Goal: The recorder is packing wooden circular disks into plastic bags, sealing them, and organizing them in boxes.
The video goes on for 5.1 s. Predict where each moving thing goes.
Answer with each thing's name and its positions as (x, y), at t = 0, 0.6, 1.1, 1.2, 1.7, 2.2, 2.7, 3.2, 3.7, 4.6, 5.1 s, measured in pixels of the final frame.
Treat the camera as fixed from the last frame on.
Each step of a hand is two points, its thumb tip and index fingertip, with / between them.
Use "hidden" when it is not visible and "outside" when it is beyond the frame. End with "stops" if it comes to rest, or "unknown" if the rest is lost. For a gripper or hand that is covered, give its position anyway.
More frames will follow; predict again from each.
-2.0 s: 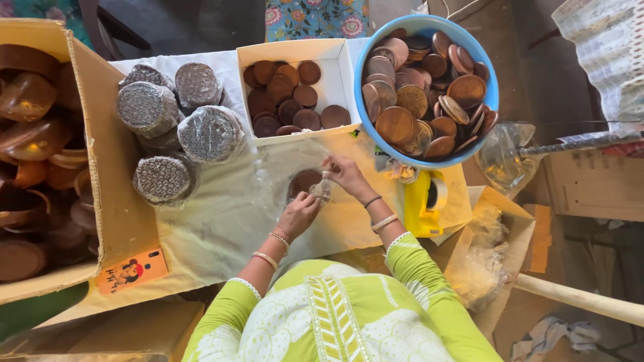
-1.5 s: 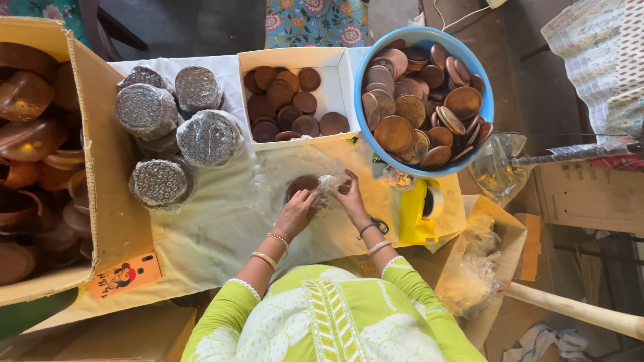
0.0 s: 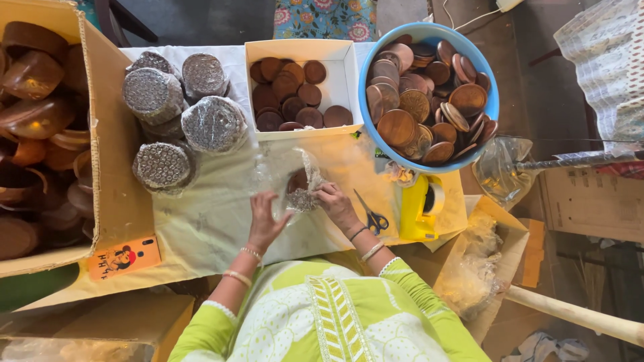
left hand: (289, 209)/(277, 195) (304, 209)/(307, 206) (306, 202)/(308, 197) (307, 202)/(308, 197) (303, 197)/(309, 186) (297, 171)/(308, 164) (281, 164)/(277, 158) (300, 172)/(300, 168) (308, 187)/(311, 181) (312, 187)/(309, 171) (307, 184)/(310, 179)
right hand: (316, 201)/(313, 196) (317, 201)/(314, 195) (312, 205)/(314, 196) (313, 204)/(313, 196) (314, 201)/(311, 183) (319, 203)/(309, 187) (319, 204)/(307, 188) (318, 203)/(308, 188) (319, 203)/(313, 185) (317, 201)/(314, 183) (315, 199)/(315, 179)

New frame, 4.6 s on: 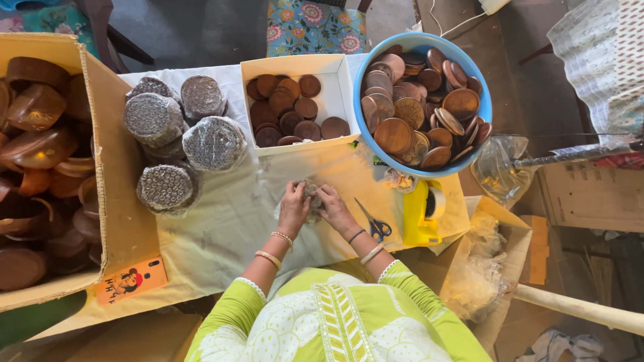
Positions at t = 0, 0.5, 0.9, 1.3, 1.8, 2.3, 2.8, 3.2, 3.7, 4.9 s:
left hand: (309, 198)/(306, 182) (304, 195)/(308, 190) (314, 208)/(308, 190) (307, 213)/(308, 203) (291, 208)/(289, 202) (297, 210)/(309, 204) (306, 202)/(309, 194) (309, 215)/(312, 202) (306, 214)/(314, 205) (308, 209)/(311, 185)
right hand: (316, 211)/(312, 194) (314, 210)/(312, 190) (316, 206)/(313, 192) (318, 206)/(305, 188) (317, 209)/(304, 190) (315, 207)/(304, 189) (311, 205)/(312, 194) (315, 203)/(307, 191) (315, 199)/(308, 192) (317, 199)/(320, 181)

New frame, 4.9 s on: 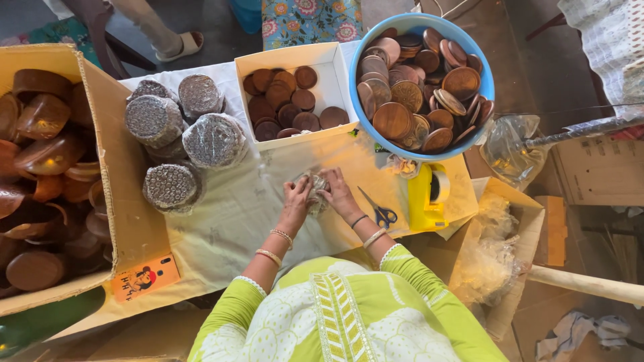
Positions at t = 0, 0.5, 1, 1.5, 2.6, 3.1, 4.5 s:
right hand: (320, 190)/(321, 172) (321, 189)/(313, 178) (322, 194)/(310, 181) (310, 196)/(311, 186) (321, 192)/(322, 185) (320, 205)/(316, 196) (320, 195)/(317, 189)

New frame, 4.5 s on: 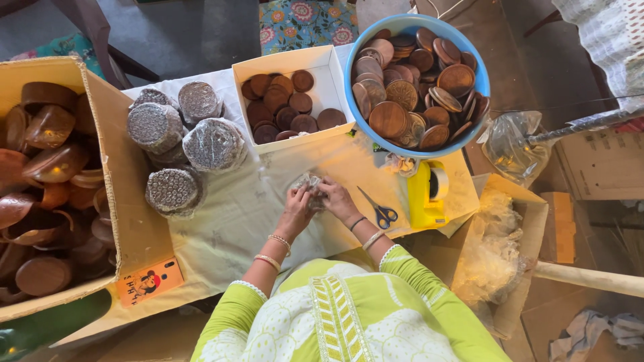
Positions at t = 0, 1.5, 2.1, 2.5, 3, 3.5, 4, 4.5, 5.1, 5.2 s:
left hand: (316, 211)/(313, 192) (315, 209)/(317, 195) (315, 203)/(313, 198) (318, 201)/(314, 198) (322, 201)/(316, 198) (320, 202)/(314, 199) (316, 203)/(312, 200) (313, 204)/(308, 201) stops
right hand: (321, 197)/(318, 192) (317, 195)/(315, 184) (377, 197)/(377, 190) (446, 211)/(445, 209) (447, 215)/(443, 215) (449, 224)/(457, 218) (442, 231)/(441, 229) (438, 232)/(437, 230) (331, 214)/(334, 214) (318, 205)/(321, 204)

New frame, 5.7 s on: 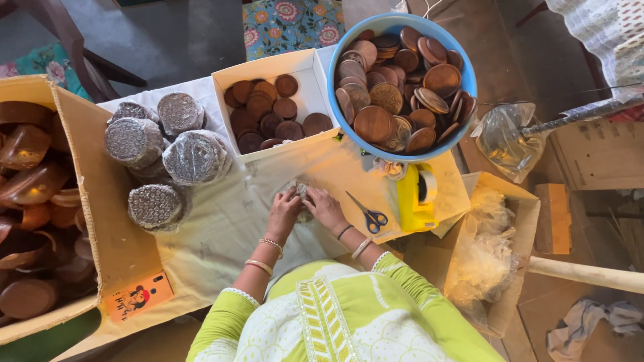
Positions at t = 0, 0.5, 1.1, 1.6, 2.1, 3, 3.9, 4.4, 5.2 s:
wooden disks in clear bubble wrap: (297, 201) (297, 203) (299, 202) (300, 201) (301, 201) (304, 199) stops
right hand: (304, 201)/(308, 193) (308, 205)/(313, 190) (311, 204)/(310, 201) (306, 207)/(307, 192) (306, 198)/(298, 188) (342, 191)/(334, 183) (436, 210)/(433, 211) (441, 219)/(440, 214) (431, 225)/(432, 224)

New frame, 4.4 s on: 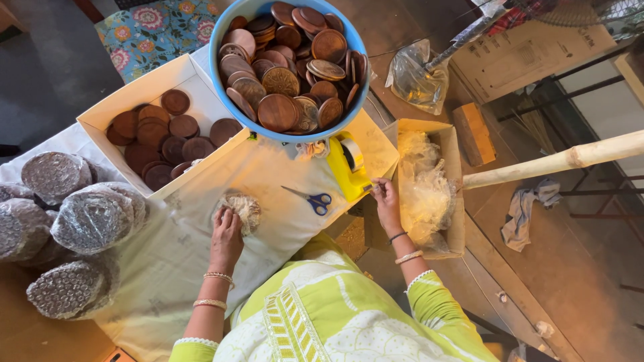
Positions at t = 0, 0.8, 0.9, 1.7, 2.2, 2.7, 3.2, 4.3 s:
left hand: (239, 223)/(239, 215) (236, 227)/(238, 215) (236, 228)/(238, 216) (240, 232)/(241, 219) (240, 233)/(242, 221) (242, 231)/(243, 222) (241, 228)/(237, 218) (232, 220)/(227, 204)
right hand: (375, 185)/(374, 180) (370, 193)/(371, 191) (370, 192)/(372, 191) (239, 204)/(240, 199) (232, 208)/(231, 200) (239, 209)/(235, 193) (245, 205)/(246, 191) (245, 216)/(243, 204)

